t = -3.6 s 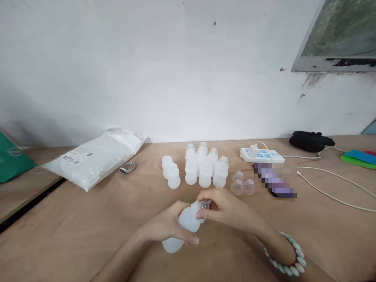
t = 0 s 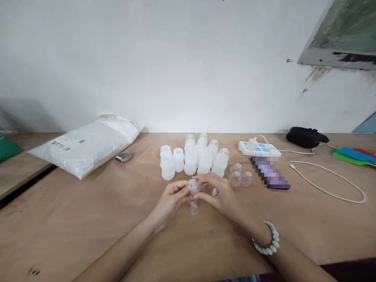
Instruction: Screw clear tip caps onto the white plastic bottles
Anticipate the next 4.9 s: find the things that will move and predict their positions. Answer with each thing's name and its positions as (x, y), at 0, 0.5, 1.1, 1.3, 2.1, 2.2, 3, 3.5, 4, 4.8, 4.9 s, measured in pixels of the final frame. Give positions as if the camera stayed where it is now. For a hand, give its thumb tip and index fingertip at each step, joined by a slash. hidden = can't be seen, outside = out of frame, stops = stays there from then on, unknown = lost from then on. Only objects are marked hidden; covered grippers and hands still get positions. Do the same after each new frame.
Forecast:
white plastic bottle: (190, 163) (190, 163) (190, 163) (190, 163) (190, 163) (190, 163) (188, 168) (200, 221) (179, 247) (193, 191) (191, 195)
translucent screw ring: (193, 186) (192, 190) (194, 194) (199, 192) (232, 193) stops
clear nozzle tip: (200, 186) (197, 190) (199, 194) (192, 196) (183, 194) (185, 197) stops
clear dome cap: (191, 150) (191, 150) (191, 150) (191, 150) (191, 150) (191, 150) (194, 152) (224, 206) (305, 161) (251, 187) (251, 187)
translucent screw ring: hidden hidden hidden hidden hidden hidden hidden (211, 209) (195, 219) (203, 183) (203, 186)
clear nozzle tip: hidden hidden hidden hidden hidden hidden hidden hidden (201, 210) (208, 180) (208, 183)
left hand: (194, 186)/(200, 189) (196, 189)/(199, 193) (198, 193)/(198, 199) (194, 194)/(192, 199) (181, 192)/(184, 193) (182, 191)/(185, 193) (184, 180)/(179, 167) (212, 240)/(212, 223) (188, 251)/(198, 236) (194, 193)/(194, 186) (194, 201)/(194, 193)
right hand: (192, 194)/(194, 185) (194, 195)/(192, 194) (191, 205)/(191, 191) (200, 198)/(200, 185) (233, 195)/(225, 184) (231, 189)/(224, 179) (192, 158)/(190, 151) (210, 193)/(223, 208) (293, 154)/(285, 166) (193, 185)/(204, 182) (193, 187)/(204, 187)

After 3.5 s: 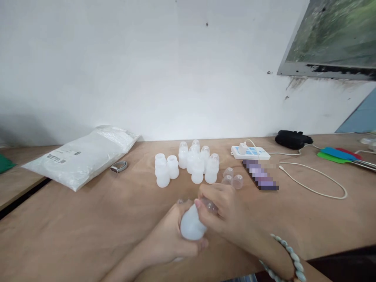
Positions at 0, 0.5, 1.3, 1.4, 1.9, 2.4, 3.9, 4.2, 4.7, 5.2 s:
white plastic bottle: (192, 224) (172, 250) (186, 197) (184, 200) (181, 200) (176, 202) (178, 173) stops
clear dome cap: (209, 207) (284, 163) (237, 190) stops
translucent screw ring: (201, 211) (186, 223) (195, 188) (195, 191) (194, 184) (195, 184) (206, 170) (206, 170) (204, 172) (191, 182)
clear nozzle tip: hidden (192, 213) (200, 185) (200, 188) (200, 180) (202, 179) (214, 168) (213, 168) (211, 170) (197, 181)
left hand: (203, 241)/(203, 225) (179, 252)/(190, 239) (187, 198)/(187, 192) (187, 206)/(188, 198) (196, 212)/(199, 200) (195, 217)/(195, 202) (177, 172)/(176, 160) (176, 170)/(176, 158) (184, 172)/(185, 161) (192, 182)/(198, 181)
right hand: (199, 197)/(211, 210) (273, 156)/(268, 168) (186, 190)/(196, 188) (185, 193)/(196, 192) (191, 190)/(195, 169) (196, 190)/(199, 167) (204, 176)/(205, 163) (204, 176)/(204, 164) (202, 180)/(205, 166) (189, 189)/(193, 183)

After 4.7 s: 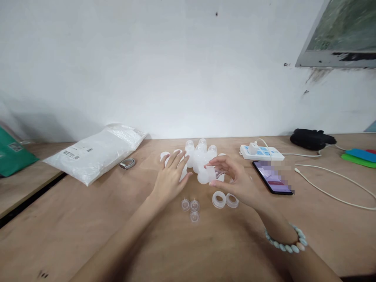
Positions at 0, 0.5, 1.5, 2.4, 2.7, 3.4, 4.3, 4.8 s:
translucent screw ring: (210, 173) (196, 183) (195, 186) (211, 170) (219, 172) (227, 193) stops
clear nozzle tip: (218, 171) (203, 182) (200, 185) (193, 181) (192, 185) (198, 189) (204, 207) (204, 208)
left hand: (190, 172)/(191, 161) (198, 182)/(204, 182) (199, 187)/(203, 185) (194, 184)/(194, 187) (190, 185)/(191, 189) (199, 186)/(200, 189) (200, 196)/(206, 201) (195, 185)/(201, 187)
right hand: (208, 181)/(212, 167) (195, 190)/(198, 184) (195, 194)/(194, 173) (216, 171)/(212, 158) (218, 177)/(215, 165) (228, 195)/(222, 187) (278, 183)/(277, 172) (280, 159)/(281, 153)

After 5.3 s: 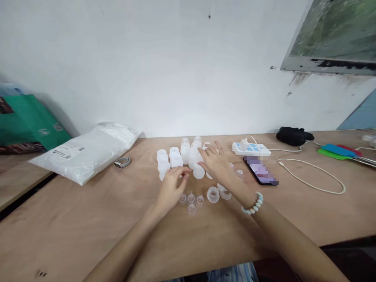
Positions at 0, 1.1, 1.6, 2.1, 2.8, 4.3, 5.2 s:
white plastic bottle: (199, 167) (188, 204) (170, 196) (183, 179) (183, 191) (175, 194) (152, 168)
clear dome cap: (201, 155) (218, 186) (258, 175) (253, 178) (244, 183) stops
translucent screw ring: hidden (210, 191) (176, 177) (187, 170) (192, 183) (206, 162) (200, 167)
clear nozzle tip: hidden (216, 187) (179, 169) (190, 164) (195, 180) (210, 158) (204, 165)
left hand: (187, 174)/(192, 173) (196, 221)/(201, 212) (179, 196)/(183, 188) (191, 185)/(187, 170) (192, 200)/(193, 192) (184, 195)/(188, 185) (149, 164)/(142, 159)
right hand: (200, 162)/(199, 151) (209, 180)/(215, 190) (253, 171)/(255, 172) (227, 170)/(224, 165) (185, 187)/(191, 183) (204, 165)/(202, 158) (196, 173)/(195, 164)

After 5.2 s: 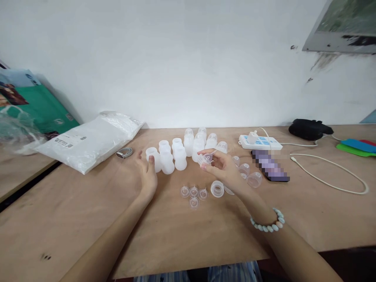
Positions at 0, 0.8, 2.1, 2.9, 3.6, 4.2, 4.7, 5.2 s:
white plastic bottle: (221, 152) (221, 152) (221, 152) (221, 152) (215, 151) (188, 201) (169, 224) (173, 207)
translucent screw ring: (204, 160) (188, 171) (222, 146) (205, 183) stops
clear nozzle tip: (209, 157) (192, 170) (185, 168) (175, 191) stops
clear dome cap: (223, 146) (223, 146) (223, 146) (223, 146) (235, 142) (207, 185) (238, 146) (243, 162)
screw ring with clear nozzle tip: hidden hidden hidden hidden (230, 144) (201, 189) (193, 201) (186, 179)
left hand: (150, 155)/(143, 150) (190, 172)/(195, 173) (183, 170)/(184, 173) (171, 186)/(177, 189) (180, 172)/(183, 168) (195, 215)/(193, 207) (180, 243)/(190, 227) (183, 212)/(192, 200)
right hand: (200, 166)/(198, 156) (186, 178)/(188, 172) (219, 152)/(220, 139) (205, 181)/(196, 182) (225, 145)/(231, 139) (192, 190)/(203, 188) (241, 141)/(239, 145) (238, 162)/(243, 161)

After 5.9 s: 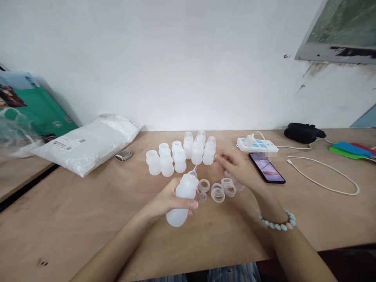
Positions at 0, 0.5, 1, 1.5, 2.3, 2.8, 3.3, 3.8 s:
white plastic bottle: (182, 202) (186, 205) (178, 219) (181, 193) (173, 170) (178, 173) (178, 170) (179, 164)
screw ring with clear nozzle tip: (191, 179) (196, 182) (192, 187) (183, 171) (210, 158) (207, 162) (205, 163) (194, 171)
left hand: (201, 208)/(197, 194) (201, 206)/(202, 197) (182, 221)/(194, 216) (200, 190)/(191, 187) (178, 167)/(175, 161) (184, 175)/(177, 165) (182, 172)/(173, 153) (189, 177)/(190, 181)
right hand: (214, 159)/(216, 165) (184, 186)/(196, 184) (195, 204)/(186, 174) (198, 174)/(201, 151) (208, 163)/(205, 158) (202, 168)/(201, 163) (200, 170)/(198, 163) (191, 181)/(196, 168)

